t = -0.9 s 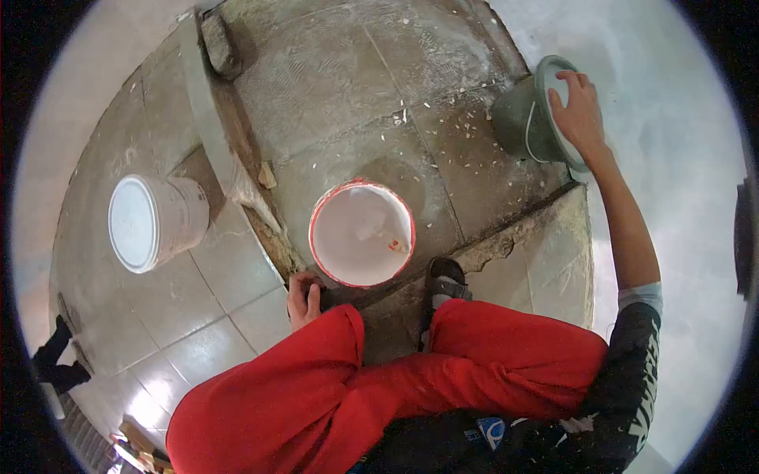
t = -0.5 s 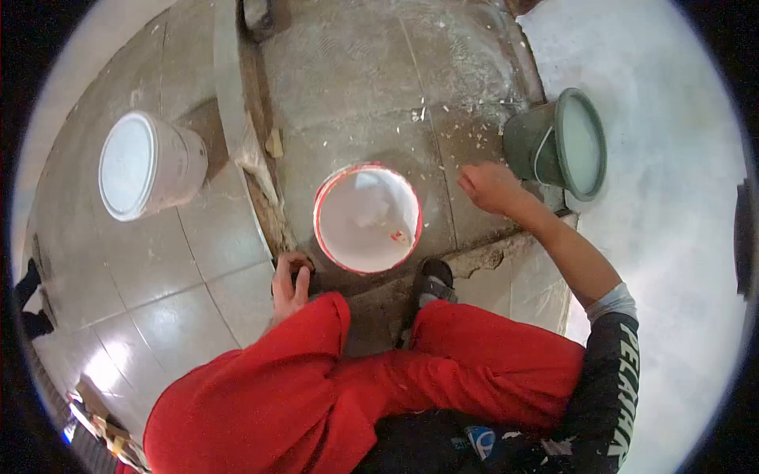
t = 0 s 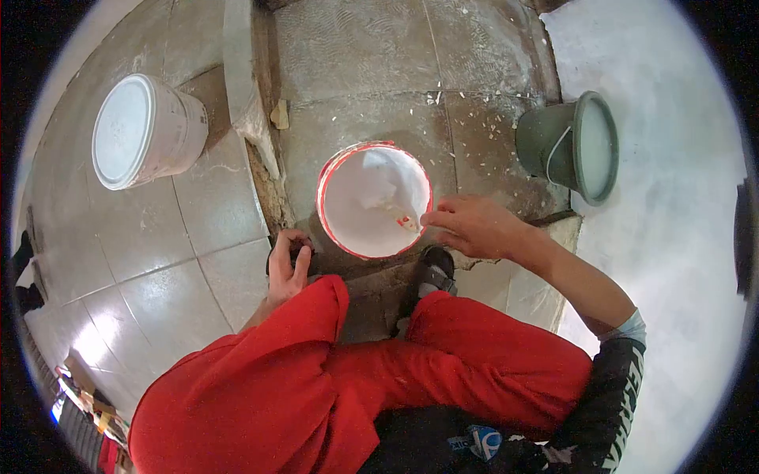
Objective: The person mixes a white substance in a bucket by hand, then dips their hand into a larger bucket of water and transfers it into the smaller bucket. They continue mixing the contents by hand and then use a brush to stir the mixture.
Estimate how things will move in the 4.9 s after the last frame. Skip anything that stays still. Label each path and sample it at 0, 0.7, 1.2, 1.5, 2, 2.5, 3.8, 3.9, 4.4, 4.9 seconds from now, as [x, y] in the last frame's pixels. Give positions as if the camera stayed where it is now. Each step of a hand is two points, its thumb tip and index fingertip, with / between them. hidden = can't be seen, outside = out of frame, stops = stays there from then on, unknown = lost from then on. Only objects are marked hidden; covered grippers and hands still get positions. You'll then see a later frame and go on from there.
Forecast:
paintbrush with red-marked wooden handle: [400, 218] [396, 217] [380, 227] [371, 233] stops
right hand: [444, 234]/[428, 217] [411, 228]/[423, 223] [377, 229]/[389, 226] [418, 217]/[418, 212] [431, 226]/[430, 216] [431, 228]/[428, 218] [430, 233]/[428, 221] [430, 232]/[426, 218] [430, 233]/[426, 218] [425, 217]/[429, 226]

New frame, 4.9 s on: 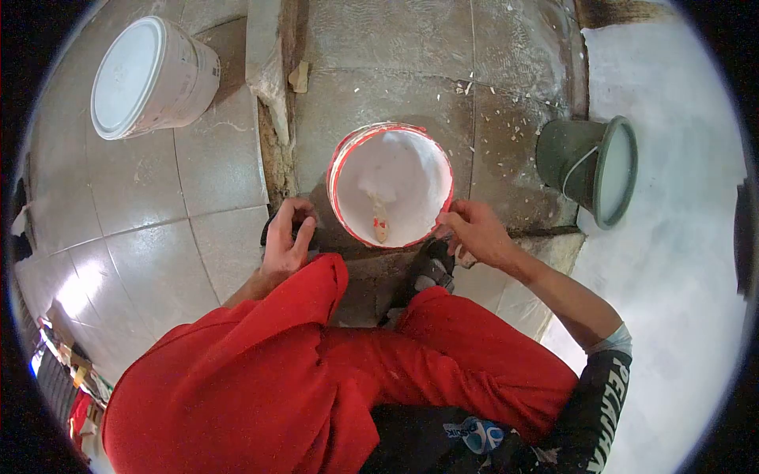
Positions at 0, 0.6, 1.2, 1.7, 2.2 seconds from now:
right hand: [441, 212]/[442, 220] [433, 208]/[433, 224] stops

